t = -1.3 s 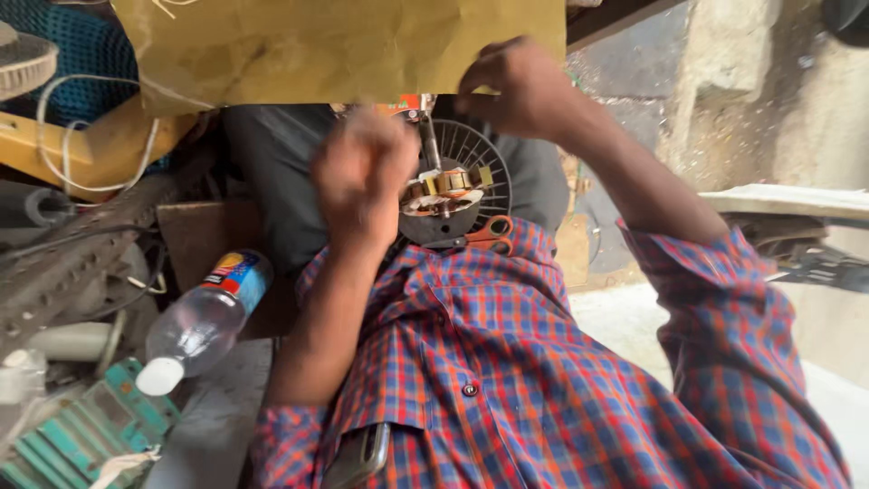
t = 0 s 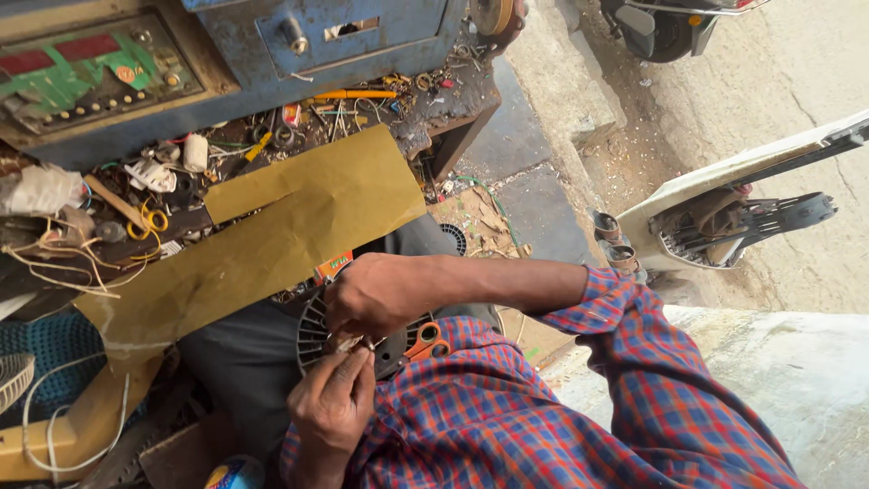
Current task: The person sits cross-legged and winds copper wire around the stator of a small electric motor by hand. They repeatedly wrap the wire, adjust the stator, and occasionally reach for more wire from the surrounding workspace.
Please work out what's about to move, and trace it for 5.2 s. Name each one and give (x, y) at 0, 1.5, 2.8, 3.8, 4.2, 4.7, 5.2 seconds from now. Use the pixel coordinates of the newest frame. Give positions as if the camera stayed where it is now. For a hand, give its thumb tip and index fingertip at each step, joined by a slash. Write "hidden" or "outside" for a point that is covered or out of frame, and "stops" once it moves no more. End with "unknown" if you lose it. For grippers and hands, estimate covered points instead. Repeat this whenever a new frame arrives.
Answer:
motor stator with black fan grille: (361, 345) (380, 325) (362, 342) (292, 338) (292, 338) (304, 342) (314, 344)
thin copper wire: (364, 341) (332, 273) (355, 302) (315, 260) (341, 354) (342, 304) (325, 253)
left hand: (367, 352)/(358, 346) (386, 316)/(382, 305) (342, 305)/(338, 303) (312, 315)/(306, 319) (339, 350)/(331, 332) (332, 280)/(321, 273) (324, 278)/(299, 282)
right hand: (350, 337)/(351, 332) (337, 283)/(339, 276) (377, 317)/(380, 308) (333, 251)/(335, 235) (373, 368)/(351, 362) (370, 320)/(365, 321) (338, 244)/(340, 239)

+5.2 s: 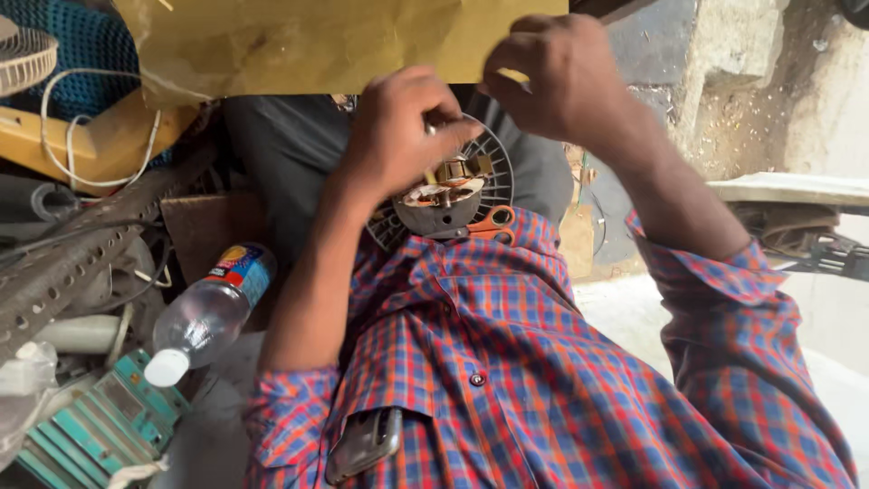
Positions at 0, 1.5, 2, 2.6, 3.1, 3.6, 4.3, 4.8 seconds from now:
motor stator with black fan grille: (443, 193) (464, 170) (444, 179) (445, 182) (442, 197) (449, 194) (441, 188) (452, 191)
thin copper wire: (481, 98) (463, 200) (462, 206) (473, 180) (486, 114) (457, 109) (485, 91) (442, 111)
left hand: (474, 127)/(447, 116) (455, 165)/(453, 155) (476, 124)/(474, 118) (478, 131)/(463, 114) (473, 133)/(454, 123) (412, 132)/(403, 138) (480, 119)/(462, 114) (422, 145)/(413, 151)
right hand: (491, 96)/(496, 92) (490, 228)/(467, 218) (503, 212)/(490, 209) (532, 203)/(524, 199) (500, 127)/(500, 127) (472, 97)/(473, 95) (490, 91)/(492, 85) (461, 112)/(461, 103)

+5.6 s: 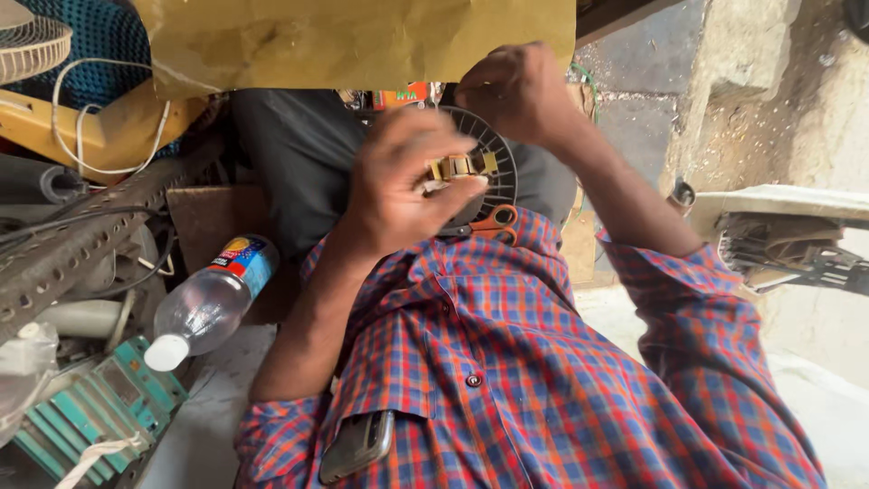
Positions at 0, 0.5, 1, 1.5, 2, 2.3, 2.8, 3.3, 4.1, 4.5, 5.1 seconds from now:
motor stator with black fan grille: (459, 179) (470, 204) (481, 192) (474, 205) (447, 190) (435, 189) (431, 195) (443, 190) (427, 189) (440, 190) (440, 190)
thin copper wire: (459, 101) (438, 119) (447, 100) (441, 133) (474, 91) (455, 218) (484, 135) (472, 100) (463, 161) (451, 109) (443, 108)
left hand: (472, 183)/(455, 153) (474, 188)/(482, 179) (487, 165)/(492, 150) (458, 192)/(450, 186) (456, 134)/(433, 135) (469, 130)/(455, 120) (471, 137)/(450, 137) (438, 117)/(424, 122) (465, 131)/(453, 121) (413, 150)/(403, 150) (422, 172)/(413, 169)
right hand: (476, 110)/(474, 100) (450, 124)/(452, 117) (453, 107)/(453, 97) (463, 142)/(456, 124) (489, 81)/(494, 72) (482, 255)/(488, 247) (503, 131)/(496, 125) (491, 99)/(493, 93) (501, 184)/(486, 186) (464, 106)/(460, 100) (464, 108)/(456, 101)

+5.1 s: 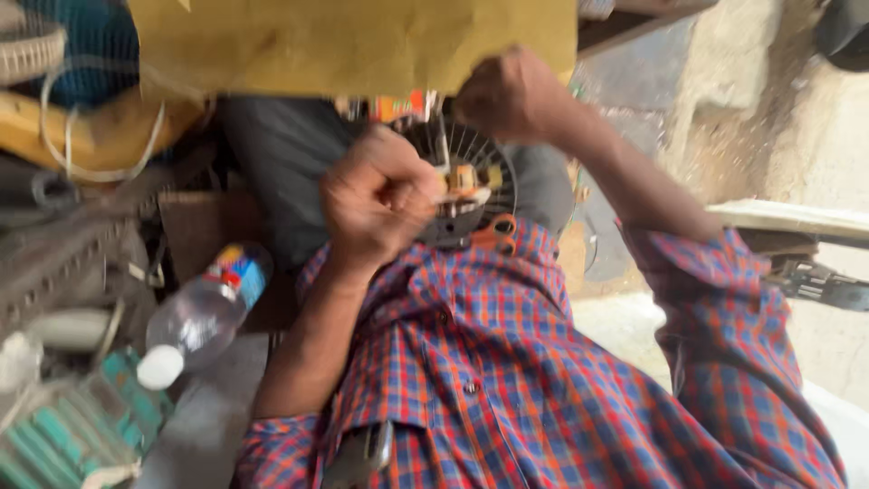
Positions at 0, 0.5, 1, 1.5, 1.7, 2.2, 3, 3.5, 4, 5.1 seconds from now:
motor stator with black fan grille: (455, 197) (448, 189) (450, 196) (440, 195) (441, 178) (455, 195) (446, 187) (468, 205) (436, 231) (509, 243)
thin copper wire: (454, 114) (457, 173) (462, 216) (476, 169) (466, 201) (477, 222) (452, 186) (472, 242) (461, 161) (458, 147)
left hand: (431, 179)/(423, 176) (457, 219)/(448, 216) (470, 159)/(471, 155) (479, 139)/(468, 129) (470, 242)/(459, 230) (475, 115)/(465, 112) (458, 213)/(453, 211) (463, 148)/(458, 141) (455, 177)/(446, 168) (513, 235)/(526, 215)
right hand: (472, 115)/(465, 107) (482, 176)/(465, 171) (487, 240)/(480, 235) (494, 202)/(493, 195) (490, 220)/(471, 212) (502, 248)/(501, 239) (485, 191)/(470, 185) (485, 277)/(471, 269) (492, 178)/(484, 177) (457, 178)/(452, 161)

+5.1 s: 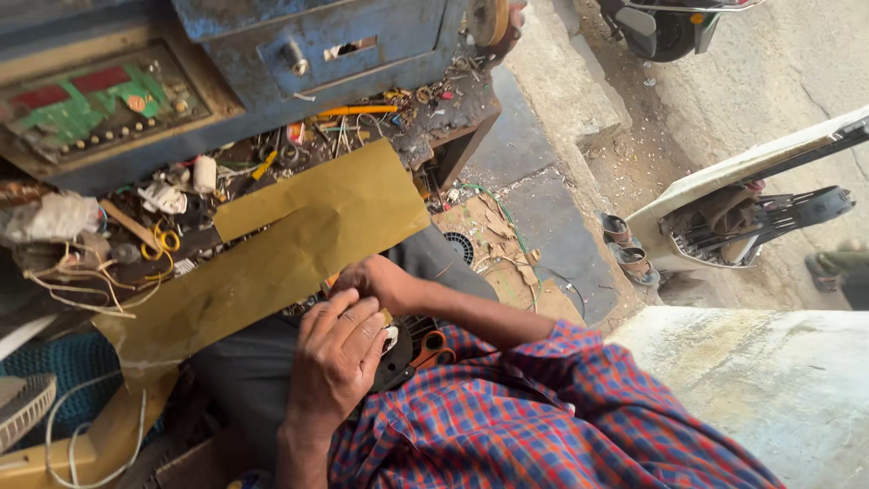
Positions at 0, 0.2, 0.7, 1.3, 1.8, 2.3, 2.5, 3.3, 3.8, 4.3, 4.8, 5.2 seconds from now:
motor stator with black fan grille: (383, 342) (383, 340) (374, 346) (373, 343) (371, 343) (349, 338) (349, 344) (326, 349) (322, 362) (333, 337) (318, 347) (318, 349)
thin copper wire: (334, 287) (331, 291) (327, 289) (327, 297) (323, 302) (324, 281) (353, 291) (348, 335) (323, 269) (303, 285) (325, 332) (346, 326)
left hand: (383, 334)/(375, 317) (382, 330)/(374, 322) (373, 339)/(360, 323) (357, 337)/(345, 330) (354, 338)/(341, 331) (318, 295)/(310, 301) (333, 305)/(327, 302) (325, 305)/(317, 299) (325, 299)/(307, 306) (303, 339)/(302, 345) (339, 381)/(334, 375) (323, 294)/(313, 290)
right hand: (348, 308)/(337, 299) (340, 299)/(338, 297) (335, 299)/(332, 294) (329, 302)/(331, 294) (327, 302)/(329, 294) (349, 292)/(334, 283) (372, 291)/(369, 286) (375, 347)/(371, 345) (332, 272)/(328, 270) (328, 275)/(324, 268) (346, 323)/(333, 320) (389, 331)/(382, 331)

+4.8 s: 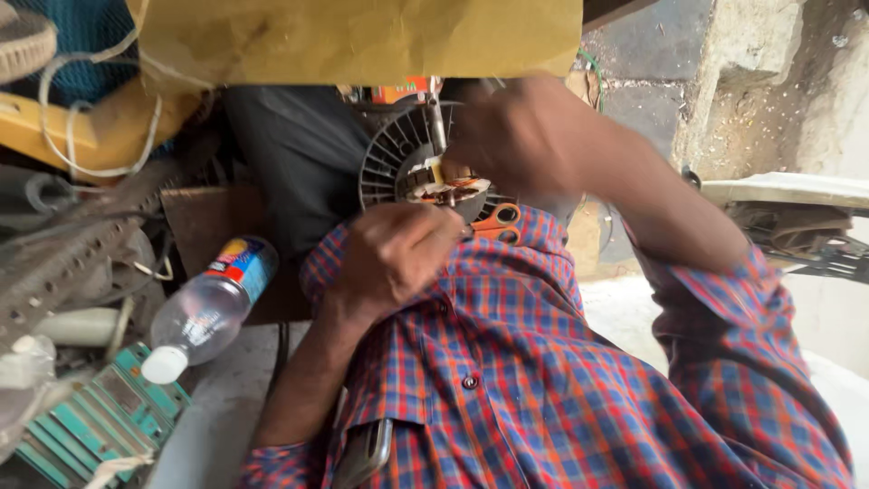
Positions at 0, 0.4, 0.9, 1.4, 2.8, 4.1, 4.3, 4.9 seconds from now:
motor stator with black fan grille: (440, 182) (434, 183) (442, 193) (461, 176) (442, 182) stops
thin copper wire: (448, 168) (468, 175) (485, 79) (454, 93) (471, 81) (482, 77) (463, 213) hidden
left hand: (441, 231)/(442, 222) (472, 122)/(462, 110) (470, 121)/(452, 119) (429, 173)/(420, 176) (464, 117)/(443, 112) (473, 112)/(455, 111) (459, 138)/(455, 127) (404, 320)/(429, 270)
right hand: (471, 171)/(458, 159) (503, 205)/(495, 201) (492, 102)/(496, 94) (477, 94)/(481, 93) (478, 86)/(488, 74) (482, 81)/(484, 74) (483, 253)/(499, 247) (491, 168)/(500, 98)

